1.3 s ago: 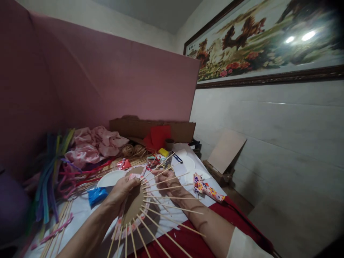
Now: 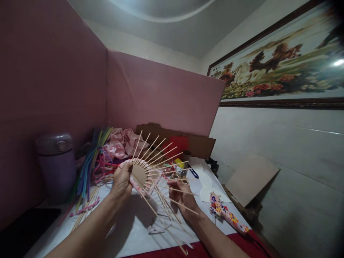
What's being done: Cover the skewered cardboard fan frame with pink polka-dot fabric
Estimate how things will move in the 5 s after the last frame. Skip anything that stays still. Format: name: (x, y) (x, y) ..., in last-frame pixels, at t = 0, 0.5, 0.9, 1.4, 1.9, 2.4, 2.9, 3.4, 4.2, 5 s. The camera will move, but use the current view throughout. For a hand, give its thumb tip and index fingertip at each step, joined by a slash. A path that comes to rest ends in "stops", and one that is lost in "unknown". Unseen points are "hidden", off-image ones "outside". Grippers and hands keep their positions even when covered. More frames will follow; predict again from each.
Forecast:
skewered cardboard fan frame with pink trim: (141, 173) (141, 164) (146, 166) (162, 177) (175, 181) (179, 179) stops
left hand: (135, 163)/(132, 162) (131, 161)/(129, 160) (138, 163)/(137, 161) (152, 173)/(150, 173) (165, 182)/(164, 177) (155, 167)/(155, 170) (163, 174)/(156, 173) (166, 178)/(157, 177) (167, 179)/(159, 180) (167, 180)/(159, 180)
right hand: (176, 179)/(171, 183) (176, 179)/(170, 183) (169, 185)/(167, 186) (166, 187)/(161, 194) (172, 181)/(169, 191) (174, 182)/(173, 190) (173, 183)/(171, 195) (170, 186)/(167, 191) (172, 187)/(170, 190) (170, 190)/(169, 191)

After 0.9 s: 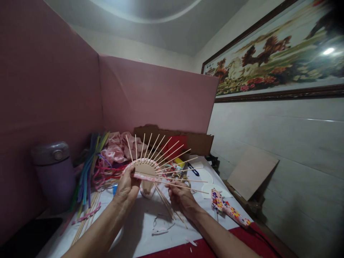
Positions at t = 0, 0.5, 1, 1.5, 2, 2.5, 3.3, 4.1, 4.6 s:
skewered cardboard fan frame with pink trim: (146, 168) (162, 178) (175, 181) (179, 179) (180, 180) stops
left hand: (137, 166)/(136, 164) (152, 175)/(150, 175) (165, 182)/(164, 178) (154, 168)/(155, 171) (163, 174)/(156, 174) (166, 178)/(157, 178) (167, 180)/(159, 181) stops
right hand: (170, 185)/(168, 187) (166, 188)/(161, 194) (172, 181)/(170, 191) (174, 182)/(174, 190) (173, 183)/(172, 195) (170, 186)/(168, 191) (172, 187)/(171, 190) stops

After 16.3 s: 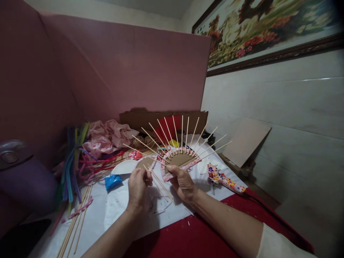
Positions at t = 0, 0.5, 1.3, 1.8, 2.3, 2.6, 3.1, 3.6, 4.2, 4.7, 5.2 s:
left hand: (147, 170)/(147, 174) (149, 165)/(151, 172) (138, 161)/(136, 163) (146, 166)/(144, 171) (161, 171)/(161, 175) (160, 176)/(161, 172) (158, 168)/(154, 176) (161, 170)/(159, 176) (162, 172)/(161, 172) (159, 167)/(160, 167) (167, 171)/(162, 171)

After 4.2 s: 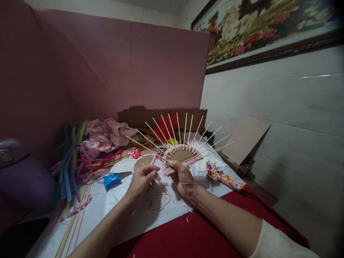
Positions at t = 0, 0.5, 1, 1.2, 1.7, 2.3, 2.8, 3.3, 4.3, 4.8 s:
skewered cardboard fan frame with pink trim: (182, 154) (181, 155) (178, 156) (177, 156) (175, 157) (172, 159) (172, 159) (175, 157) (152, 148) (153, 149)
left hand: (161, 170)/(160, 170) (157, 165)/(159, 164) (166, 169)/(161, 169) (165, 169)/(160, 169) (163, 171)/(158, 168) (149, 160)/(148, 167) (151, 160)/(150, 167) (166, 168)/(166, 171) (152, 159)/(154, 161) (155, 160)/(154, 163)
right hand: (168, 162)/(170, 165) (168, 163)/(167, 166) (167, 165)/(165, 170) (167, 164)/(165, 170) (168, 161)/(167, 168) (167, 163)/(169, 166) (167, 164)/(169, 166) (169, 161)/(169, 168) (220, 174)/(218, 165) (224, 177)/(222, 173)

